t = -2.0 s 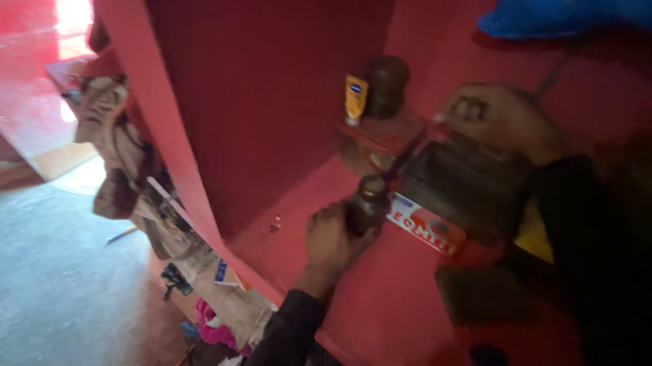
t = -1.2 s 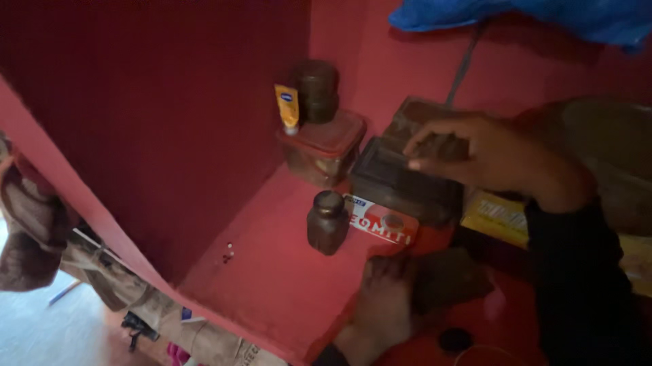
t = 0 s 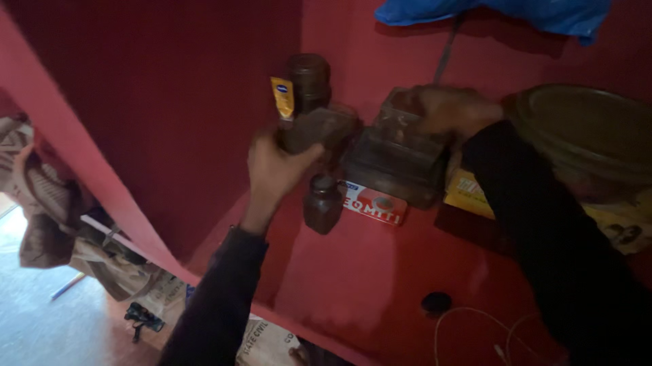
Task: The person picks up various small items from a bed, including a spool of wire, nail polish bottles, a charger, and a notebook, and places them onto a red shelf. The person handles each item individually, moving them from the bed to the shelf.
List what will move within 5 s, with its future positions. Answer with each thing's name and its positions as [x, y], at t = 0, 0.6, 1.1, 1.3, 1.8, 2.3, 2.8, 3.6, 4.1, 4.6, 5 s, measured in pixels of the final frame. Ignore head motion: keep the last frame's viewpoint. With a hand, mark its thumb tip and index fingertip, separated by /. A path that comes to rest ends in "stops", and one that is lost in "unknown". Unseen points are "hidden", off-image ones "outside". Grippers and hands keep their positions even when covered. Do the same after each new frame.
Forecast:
flat dark plastic case: [318, 129] [318, 119] [324, 116] [328, 115] [326, 116] [326, 119] [319, 123] stops
small clear plastic box: [405, 116] [392, 115] [395, 112] [395, 110] [399, 113] [396, 89] [370, 158] [354, 157] [366, 118] [342, 98] [326, 94]
left hand: [320, 148]/[290, 126] [328, 139]/[298, 119] [333, 134]/[308, 119] [336, 132]/[308, 121] [311, 135]/[308, 123] [312, 148]/[306, 132] [309, 150]/[308, 133] [329, 149]/[328, 135] [305, 123]/[307, 110] [306, 132]/[307, 114] [314, 142]/[312, 111]
right hand: [405, 134]/[406, 105] [409, 140]/[399, 105] [410, 136]/[414, 97] [400, 129]/[415, 97] [405, 129]/[420, 89] [401, 111]/[415, 68] [376, 179]/[375, 136] [363, 184]/[359, 143] [389, 138]/[374, 96] [369, 96]/[358, 86] [331, 113]/[336, 84]

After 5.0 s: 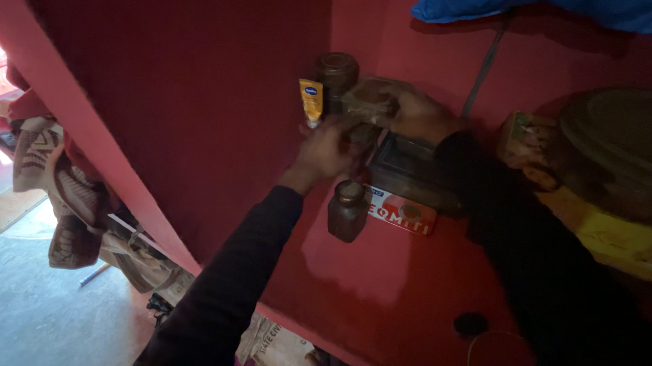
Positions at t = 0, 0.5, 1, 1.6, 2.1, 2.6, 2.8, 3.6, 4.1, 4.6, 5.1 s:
small brown glass jar: [347, 210] [347, 210] [347, 210] [352, 208] [324, 198] [297, 165] [295, 170] stops
small round blue container: [471, 324] [471, 324] [471, 324] [471, 324] [471, 324] [471, 324] [471, 324] [469, 315] [338, 224] [283, 202] [284, 193]
left hand: [356, 152]/[356, 119] [351, 153]/[347, 139] [355, 151]/[356, 134] [354, 238]/[335, 190] [334, 218]/[310, 192] [301, 181]/[266, 158] [372, 258]/[371, 235] [472, 328]/[474, 309] [349, 231]/[334, 204] [288, 217]/[278, 193] [296, 216]/[277, 202]
right hand: [375, 122]/[382, 90] [375, 122]/[381, 90] [385, 123]/[383, 82] [373, 228]/[348, 189] [347, 206]/[339, 169] [395, 205]/[382, 177] [409, 218]/[398, 190] [398, 217]/[382, 197] [359, 217]/[344, 194] [293, 218]/[284, 191] [291, 203]/[291, 193]

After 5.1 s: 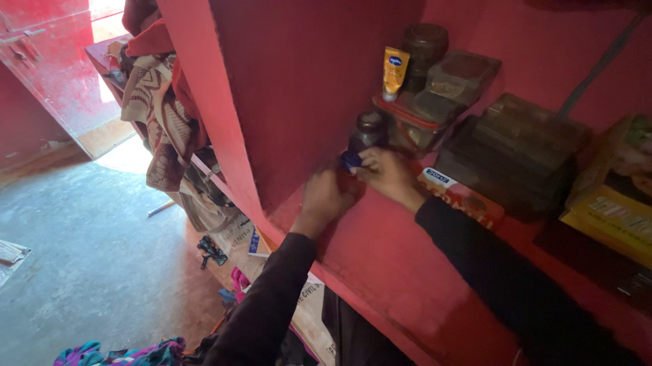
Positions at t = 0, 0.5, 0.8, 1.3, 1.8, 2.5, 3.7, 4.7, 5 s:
left hand: [361, 182]/[343, 167] [354, 180]/[338, 158] [355, 179]/[340, 151] [353, 174]/[339, 143] [258, 189]/[237, 164] outside outside outside outside
right hand: [356, 171]/[357, 162] [356, 174]/[360, 157] [361, 174]/[366, 155] [350, 160]/[357, 156] [263, 199]/[258, 180] outside outside outside outside

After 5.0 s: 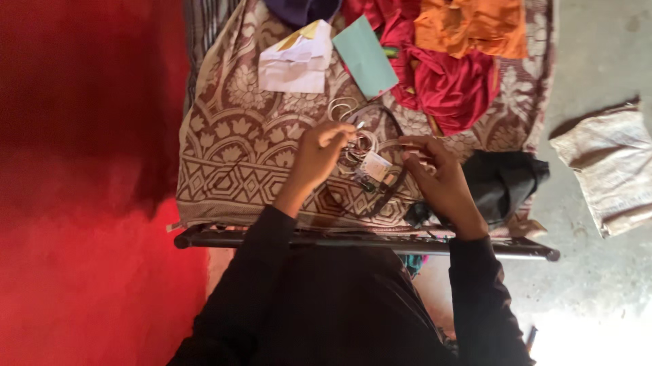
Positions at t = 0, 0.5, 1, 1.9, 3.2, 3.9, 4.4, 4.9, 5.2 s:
dark brown leather belt: [375, 163] [375, 163] [367, 124] [371, 129] [361, 121] [383, 121] [378, 161] [351, 197] [336, 236]
left hand: [345, 135]/[352, 131] [327, 151]/[320, 159] [333, 152]/[322, 138] [335, 167]/[331, 170] [346, 147]/[342, 139] [377, 141]/[379, 138] [357, 197]/[368, 196] [338, 226]/[334, 199] [331, 205]/[333, 195]
right hand: [405, 158]/[402, 144] [385, 152]/[382, 142] [391, 161]/[392, 148] [392, 164]/[392, 157] [391, 157]/[390, 151] [427, 149]/[405, 145] [404, 150]/[390, 110] [384, 181]/[382, 165] [379, 212]/[377, 193]

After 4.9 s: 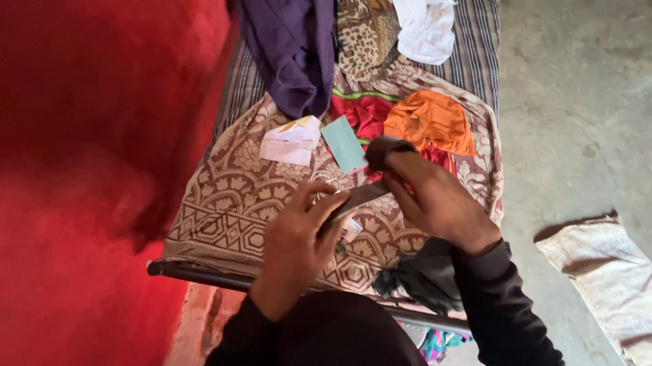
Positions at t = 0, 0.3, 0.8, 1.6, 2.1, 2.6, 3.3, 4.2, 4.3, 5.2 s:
dark brown leather belt: [385, 165] [366, 203] [360, 211] [370, 207] [405, 165] [406, 157] [394, 205] [407, 185] [401, 186] [389, 189]
left hand: [343, 223]/[343, 195] [338, 203]/[339, 194] [346, 229]/[347, 187] [339, 193]/[370, 178] [375, 212]/[372, 190] [388, 223]/[376, 184] [374, 208]/[371, 207] [394, 187]/[393, 159] [394, 186]/[393, 154] [380, 179]/[386, 165]
right hand: [389, 185]/[388, 170] [382, 215]/[379, 199] [403, 197]/[374, 227] [394, 211]/[362, 222] [411, 182]/[392, 148] [408, 187]/[402, 165] [390, 223]/[401, 229] [457, 162]/[433, 209] [444, 165]/[421, 204] [398, 205]/[390, 204]

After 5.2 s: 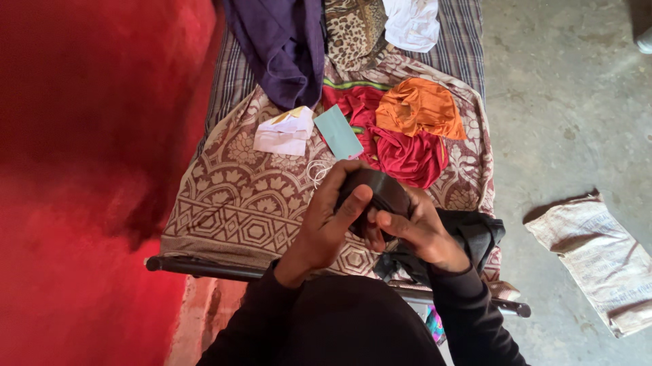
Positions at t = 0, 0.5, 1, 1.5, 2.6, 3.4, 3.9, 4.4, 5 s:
dark brown leather belt: [374, 200] [369, 211] [376, 204] [419, 167] [369, 228] [391, 206] [387, 195] [384, 194] [377, 169]
left hand: [363, 192]/[371, 175] [350, 200]/[365, 184] [356, 211]/[366, 171] [389, 247]/[378, 216] [351, 223]/[343, 231] [379, 200]/[372, 181] [379, 193]/[364, 179] [387, 198]/[371, 169] [346, 176]/[339, 139]
right hand: [383, 217]/[376, 215] [395, 225]/[360, 227] [390, 235]/[367, 224] [414, 171]/[413, 134] [369, 251]/[380, 252] [429, 183]/[407, 226] [440, 173]/[398, 190] [381, 210]/[373, 172] [407, 178]/[381, 157]

